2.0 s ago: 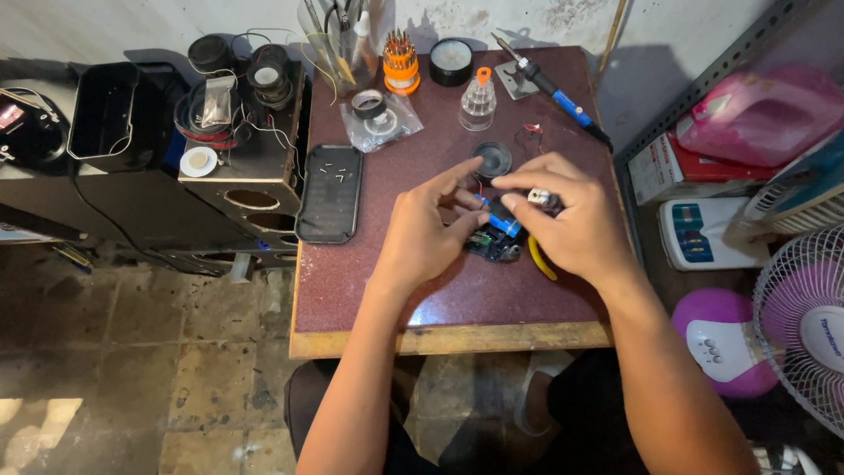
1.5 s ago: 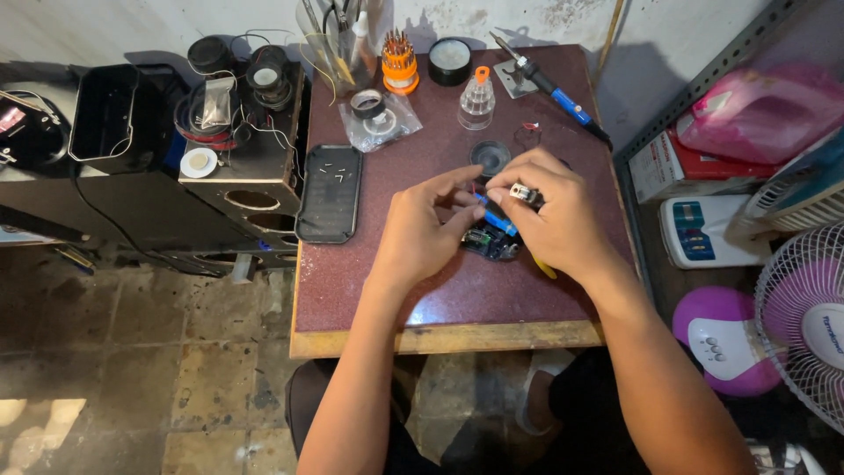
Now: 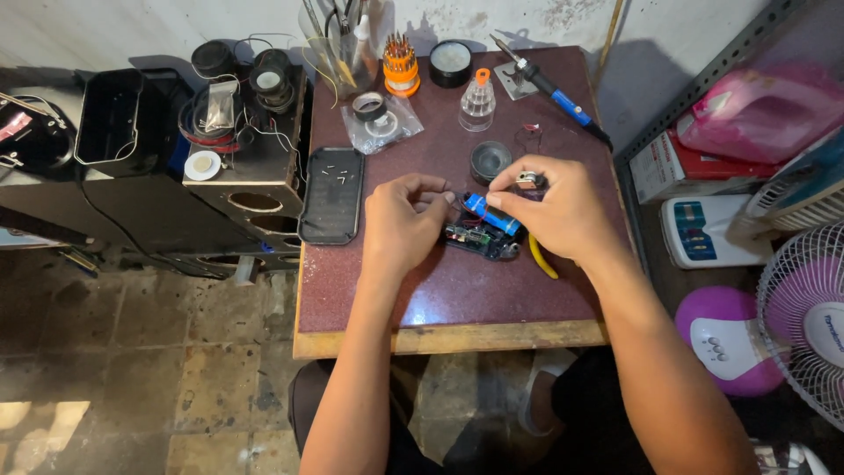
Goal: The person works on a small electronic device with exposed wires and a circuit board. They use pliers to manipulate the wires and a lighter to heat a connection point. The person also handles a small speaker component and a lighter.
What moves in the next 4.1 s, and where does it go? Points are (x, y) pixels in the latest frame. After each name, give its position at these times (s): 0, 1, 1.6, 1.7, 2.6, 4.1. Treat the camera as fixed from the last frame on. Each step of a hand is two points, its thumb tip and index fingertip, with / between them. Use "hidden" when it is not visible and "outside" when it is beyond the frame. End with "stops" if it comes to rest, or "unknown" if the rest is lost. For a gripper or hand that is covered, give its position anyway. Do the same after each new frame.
purple lighter: (531, 185) (551, 189) (548, 196) (548, 197) (553, 209) (536, 224)
left hand: (444, 198)/(448, 186) (486, 213)/(496, 188) (485, 215)/(491, 199) (483, 213)/(489, 199) (476, 207)/(482, 195) (481, 206)/(483, 195)
right hand: (498, 197)/(494, 180) (503, 201)/(506, 185) (503, 199)/(502, 187) (505, 201)/(500, 186) (539, 197)/(528, 161) (524, 213)/(523, 194)

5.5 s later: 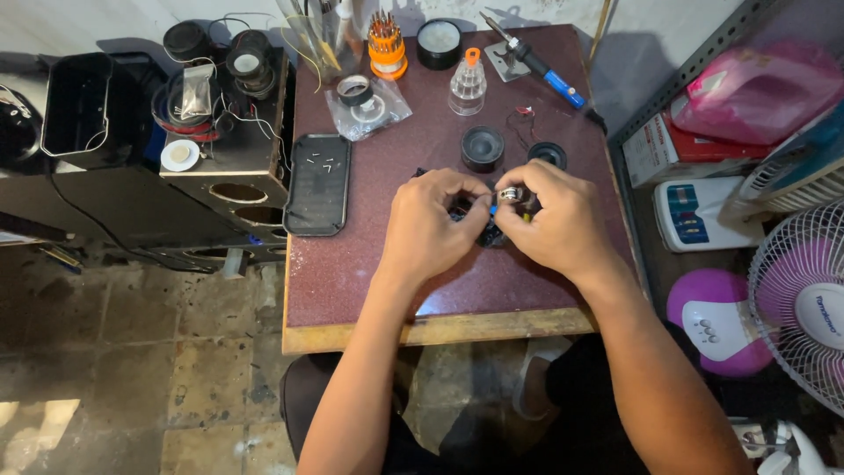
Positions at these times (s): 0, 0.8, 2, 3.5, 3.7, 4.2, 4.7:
purple lighter: (520, 198) (587, 174) (566, 142) (530, 180) (523, 183) (513, 187) (529, 179)
open black device with circuit board and blue battery: (481, 220) (480, 216) (464, 215) (478, 214) stops
left hand: (488, 202)/(488, 194) (468, 191)/(473, 184) (428, 187)/(441, 175) (452, 167)/(454, 178) (455, 160)/(465, 177) (469, 168)/(466, 179) (477, 196)/(470, 199)
right hand: (509, 192)/(501, 189) (558, 171)/(552, 168) (524, 138)/(527, 147) (504, 180)/(491, 162) (500, 189)/(488, 173) (495, 194)/(478, 172) (506, 183)/(492, 165)

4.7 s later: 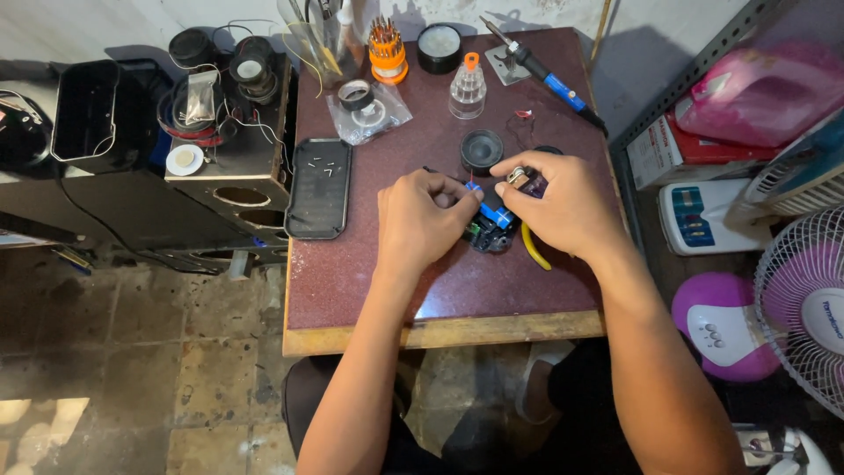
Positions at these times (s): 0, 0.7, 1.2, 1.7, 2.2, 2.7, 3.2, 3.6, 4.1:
purple lighter: (527, 182) (525, 182) (524, 183) (524, 183) (524, 181) (525, 180) (533, 174) (548, 162) (553, 191)
left hand: (476, 199)/(469, 203) (450, 187)/(450, 182) (448, 183)/(456, 168) (452, 177)/(460, 158) (482, 183)/(491, 161) (487, 188)/(499, 166) (479, 200)/(486, 180) stops
right hand: (505, 187)/(491, 168) (503, 187)/(490, 175) (503, 187)/(490, 174) (502, 186)/(489, 173) (488, 192)/(490, 180) (491, 196)/(492, 191) (495, 190)/(491, 178) (513, 167)/(512, 151) (535, 170)/(523, 148)

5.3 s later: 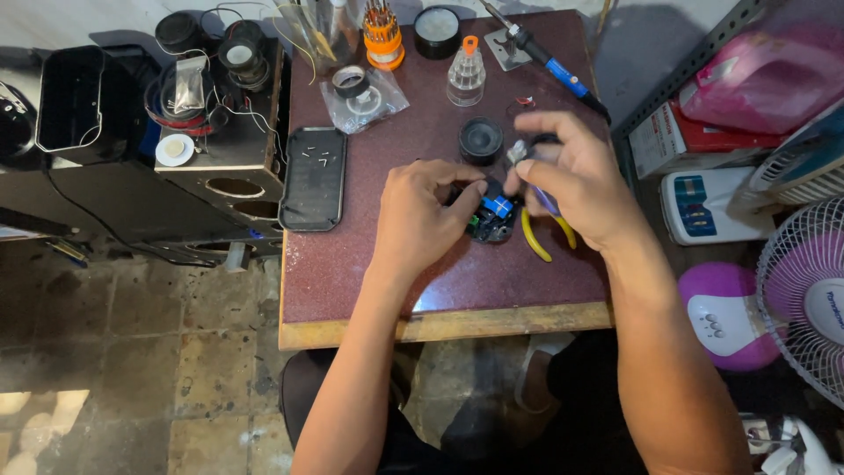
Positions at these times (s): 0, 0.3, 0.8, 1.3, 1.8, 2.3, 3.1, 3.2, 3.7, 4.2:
purple lighter: (537, 186) (531, 172) (524, 184) (593, 144) (403, 209) (287, 277) (526, 159) (524, 161) (520, 157) (515, 158)
left hand: (482, 182)/(484, 168) (480, 186)/(490, 172) (482, 188)/(490, 175) (477, 191)/(487, 179) (468, 181)/(464, 184) (470, 181)/(476, 172) (465, 177)/(472, 165) (468, 178)/(472, 165) (472, 178)/(479, 161) (476, 182)/(477, 162)
right hand: (520, 166)/(516, 126) (504, 171)/(486, 156) (505, 176)/(500, 178) (563, 130)/(556, 130) (361, 200)/(358, 207) (272, 271)/(247, 258) (492, 163)/(483, 151) (493, 161)/(482, 152) (490, 161)/(485, 160) (487, 164)/(480, 160)

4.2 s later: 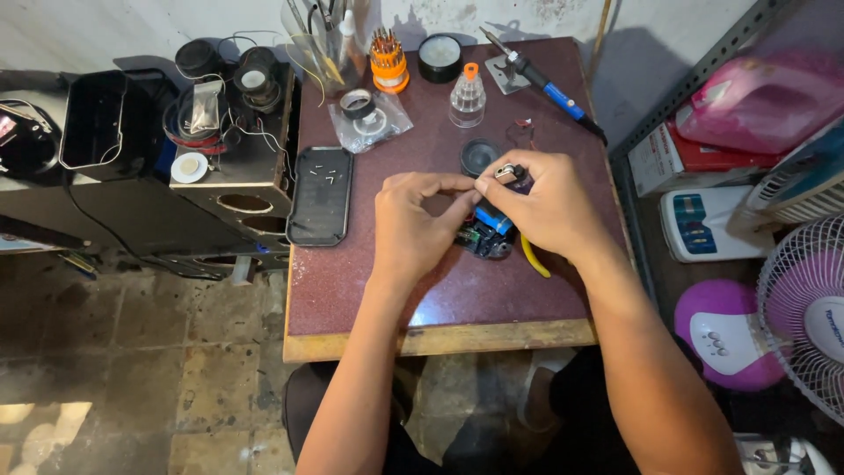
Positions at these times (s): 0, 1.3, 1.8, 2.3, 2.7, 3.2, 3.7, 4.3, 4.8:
purple lighter: (513, 177) hidden hidden hidden hidden hidden (575, 207) stops
yellow-handled pliers: (534, 252) (534, 252) (506, 254) (526, 255) (545, 258) (543, 257) (527, 167) (383, 157) (408, 161)
open black device with circuit board and blue battery: (481, 228) (466, 223) (470, 218) (463, 220) (460, 219) stops
left hand: (476, 199)/(476, 181) (427, 186)/(432, 168) (437, 196)/(439, 180) (409, 187)/(416, 168) (410, 185)/(416, 168) (406, 183)/(412, 169) (329, 151)/(329, 135) (306, 152)/(295, 132) (384, 191)/(387, 172)
right hand: (486, 183)/(479, 178) (525, 254)/(541, 215) (510, 236)/(541, 214) (526, 220)/(537, 204) (529, 229)/(536, 193) (522, 241)/(532, 226) (548, 149)/(541, 136) (378, 162)/(378, 159) (397, 160)/(397, 156)

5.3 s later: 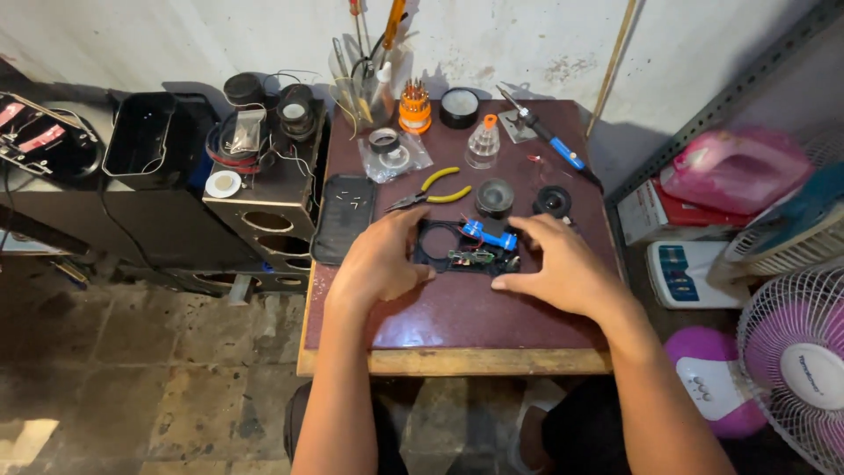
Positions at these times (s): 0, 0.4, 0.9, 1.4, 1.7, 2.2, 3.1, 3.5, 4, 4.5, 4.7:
open black device with circuit board and blue battery: (467, 248) (452, 267) (451, 274) (457, 271) (458, 271) (459, 274) (463, 279) stops
left hand: (427, 274)/(425, 210) (416, 255)/(414, 214) (409, 248)/(403, 251) (434, 215)/(433, 216) (456, 211)/(458, 208) (466, 217)/(466, 215) (474, 267)/(481, 248) (463, 253)/(482, 237) (468, 260)/(474, 258) (472, 269)/(478, 255) (473, 270)/(481, 256)
right hand: (501, 285)/(510, 220) (508, 314)/(502, 276) (501, 303)/(500, 292) (478, 320)/(481, 309) (464, 324)/(472, 315) (463, 332)/(468, 314) (496, 266)/(491, 258) (498, 262)/(492, 255) stops

